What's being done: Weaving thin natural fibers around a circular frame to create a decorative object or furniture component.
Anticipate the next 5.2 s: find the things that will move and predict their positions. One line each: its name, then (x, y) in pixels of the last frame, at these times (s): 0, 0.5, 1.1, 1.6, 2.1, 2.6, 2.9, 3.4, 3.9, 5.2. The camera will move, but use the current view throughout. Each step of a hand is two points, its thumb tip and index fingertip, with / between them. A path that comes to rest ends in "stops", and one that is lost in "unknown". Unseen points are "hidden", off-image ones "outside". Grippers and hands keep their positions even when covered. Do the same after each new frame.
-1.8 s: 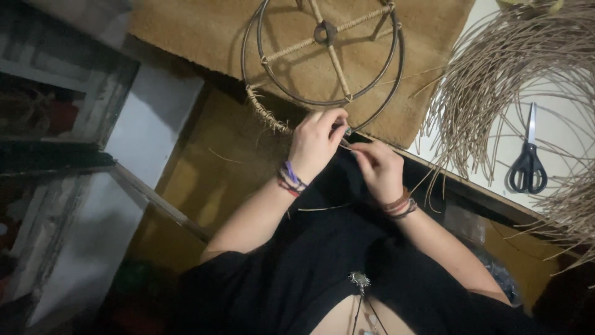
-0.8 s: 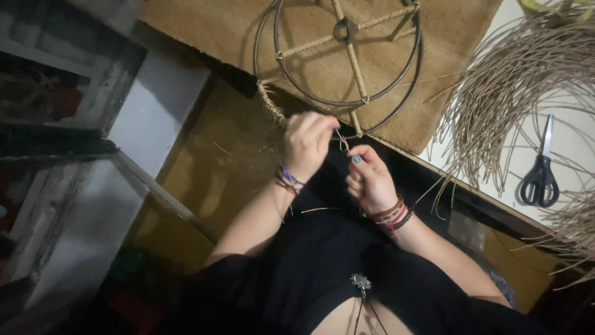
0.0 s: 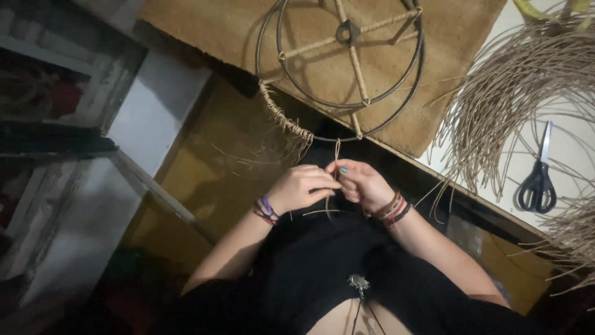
thin tan fiber strand: (337, 163) (324, 173) (288, 159) (308, 166) (308, 166) hidden hidden hidden hidden hidden
thin tan fiber strand: hidden hidden hidden hidden (536, 142) (415, 204) (397, 194) (394, 232) (397, 171) (316, 205)
left hand: (335, 191)/(338, 187) (336, 149)/(339, 138) (284, 150)/(283, 152) (386, 169)/(390, 168) (429, 177)/(443, 179) (319, 124)/(338, 136) (274, 116)/(285, 131) (406, 175)/(421, 173) (376, 142)/(389, 142) (335, 161)/(326, 128)
right hand: (341, 169)/(330, 168) (349, 152)/(352, 142) (352, 145)/(351, 136) (501, 164)/(500, 155) (543, 141)/(534, 132) (522, 176)/(504, 183) (563, 185)/(549, 196) (408, 195)/(395, 192) (415, 188)/(400, 185) (345, 132)/(348, 126)

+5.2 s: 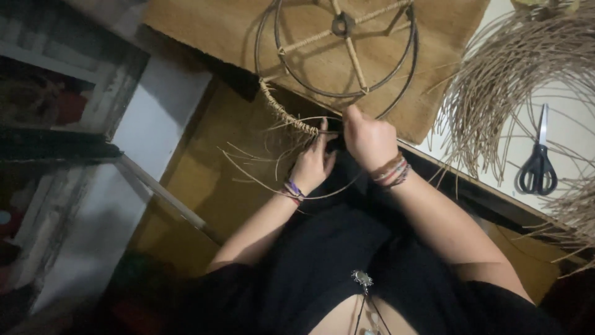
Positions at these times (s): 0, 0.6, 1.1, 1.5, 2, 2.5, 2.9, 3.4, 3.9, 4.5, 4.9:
thin tan fiber strand: (321, 196) (360, 164) (359, 146) (346, 157) (350, 140) (342, 130) (342, 148) (337, 154) (332, 171) (312, 168) (325, 167)
left hand: (338, 153)/(328, 121) (354, 182)/(353, 182) (357, 124)/(357, 108) (320, 153)/(331, 146) (350, 133)/(356, 128) (320, 85)/(325, 84) (351, 162)/(348, 164) (338, 136)/(354, 137) (320, 135)/(335, 144) (313, 150)/(309, 148) (386, 164)/(388, 163)
right hand: (347, 124)/(349, 117) (365, 168)/(350, 155) (362, 153)/(359, 147) (365, 147)/(357, 150) (360, 145)/(351, 141) (357, 159)/(352, 155) (352, 159)/(338, 153) (345, 167)/(355, 172) (353, 134)/(354, 130) (423, 160)/(417, 153) (527, 112)/(537, 94)

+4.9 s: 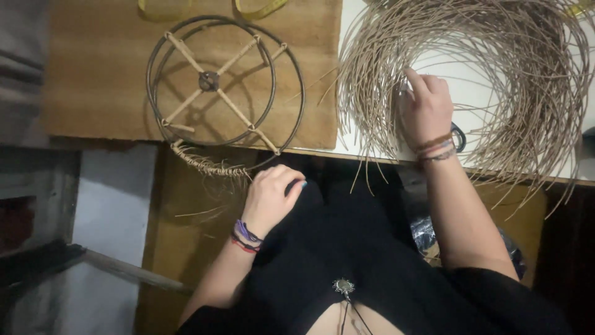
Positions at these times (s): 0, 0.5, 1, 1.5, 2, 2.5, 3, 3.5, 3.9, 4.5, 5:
thin tan fiber strand: hidden (453, 183) (331, 196) (334, 219) (341, 209) (346, 215) (333, 203) (276, 177) (257, 186) (287, 250) (267, 235)
thin tan fiber strand: hidden hidden hidden hidden hidden (309, 106) (298, 113) stops
left hand: (302, 182)/(304, 181) (331, 168)/(347, 147) (219, 136)/(236, 140) (315, 157)/(328, 145) (308, 141)/(319, 138) (333, 151)/(348, 142) (312, 152)/(329, 156) (209, 141)/(214, 134) (192, 172)/(203, 168) (253, 189)/(249, 168) (268, 170)/(265, 167)
right hand: (408, 88)/(407, 72) (394, 151)/(374, 149) (424, 162)/(406, 159) (361, 192)/(351, 195) (395, 184)/(392, 199) (376, 203)/(376, 210) (357, 195)/(353, 206) (328, 205)/(329, 212) (327, 199)/(327, 202) (279, 179)/(268, 171) (266, 161)/(266, 161)

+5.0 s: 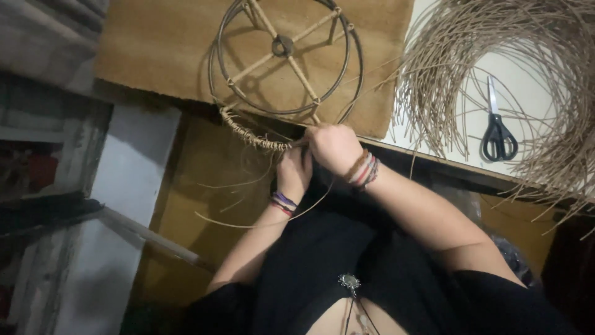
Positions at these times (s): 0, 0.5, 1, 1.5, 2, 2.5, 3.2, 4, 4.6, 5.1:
thin tan fiber strand: (302, 213) (321, 165) (317, 157) (310, 167) (316, 155) (311, 143) (311, 164) (309, 150) (312, 144) (308, 177)
left hand: (311, 149)/(307, 146) (314, 170)/(319, 171) (308, 141)/(301, 112) (294, 175)/(305, 163) (312, 147)/(320, 142) (283, 112)/(289, 113) (319, 187)/(314, 189) (301, 133)/(299, 132) (308, 116)/(289, 128) (305, 153)/(311, 154)
right hand: (314, 139)/(313, 139) (325, 180)/(323, 171) (323, 159)/(319, 155) (324, 153)/(319, 159) (324, 154)/(317, 155) (325, 159)/(324, 158) (316, 166)/(310, 176) (323, 167)/(318, 179) (325, 160)/(333, 171) (314, 195)/(319, 194)

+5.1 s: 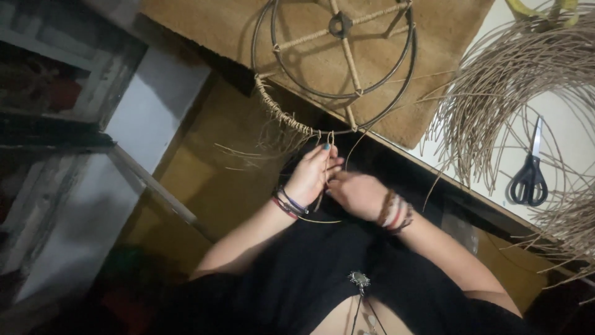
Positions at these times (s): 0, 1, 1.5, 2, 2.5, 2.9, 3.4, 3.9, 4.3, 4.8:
round metal lampshade frame: (336, 43) (331, 41) (335, 42) (335, 43) (336, 43) (334, 43) (331, 29) (334, 38) stops
thin tan fiber strand: (326, 172) (309, 176) (302, 150) hidden hidden hidden hidden hidden hidden hidden
thin tan fiber strand: (400, 105) (400, 105) (400, 105) (400, 105) (400, 105) (400, 105) (400, 105) (400, 105) (397, 103) (426, 133)
left hand: (329, 148)/(336, 150) (312, 142)/(322, 146) (287, 145)/(289, 138) (310, 141)/(306, 139) (314, 146)/(311, 137) (313, 130)/(309, 124) (303, 104)/(271, 80) (295, 115)/(243, 85) (281, 164)/(262, 150) (372, 143)/(389, 135)
right hand: (328, 192)/(333, 192) (331, 134)/(334, 131) (324, 134)/(327, 131) (325, 137)/(323, 125) (339, 141)/(333, 134) (339, 130)/(341, 126) (334, 127)/(333, 123) (334, 130)/(332, 125) (376, 130)/(365, 120) (403, 157)/(392, 157)

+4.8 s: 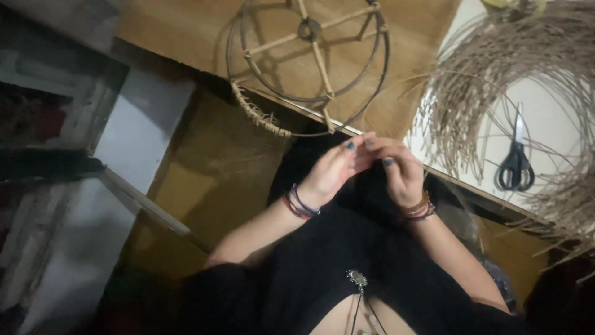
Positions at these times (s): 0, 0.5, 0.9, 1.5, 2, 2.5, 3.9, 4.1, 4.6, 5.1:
thin tan fiber strand: (409, 130) (366, 183) (359, 214) (362, 207) (345, 161) (311, 159) (338, 155) (333, 150) (321, 160) (322, 145)
left hand: (358, 145)/(374, 135) (281, 123)/(287, 130) (331, 137)/(342, 130) (374, 164)/(385, 166) (285, 109)/(292, 105) (249, 139)/(260, 137) (324, 143)/(329, 142) (332, 132)/(330, 124) (300, 156)/(304, 144) (314, 137)/(321, 131)
right hand: (388, 156)/(378, 157) (466, 175)/(453, 179) (404, 186)/(392, 193) (389, 185)/(379, 199) (390, 195)/(383, 196) (378, 190)/(374, 189) (341, 158)/(341, 155) (341, 151)/(338, 147) (335, 156)/(329, 157) (331, 153)/(325, 151)

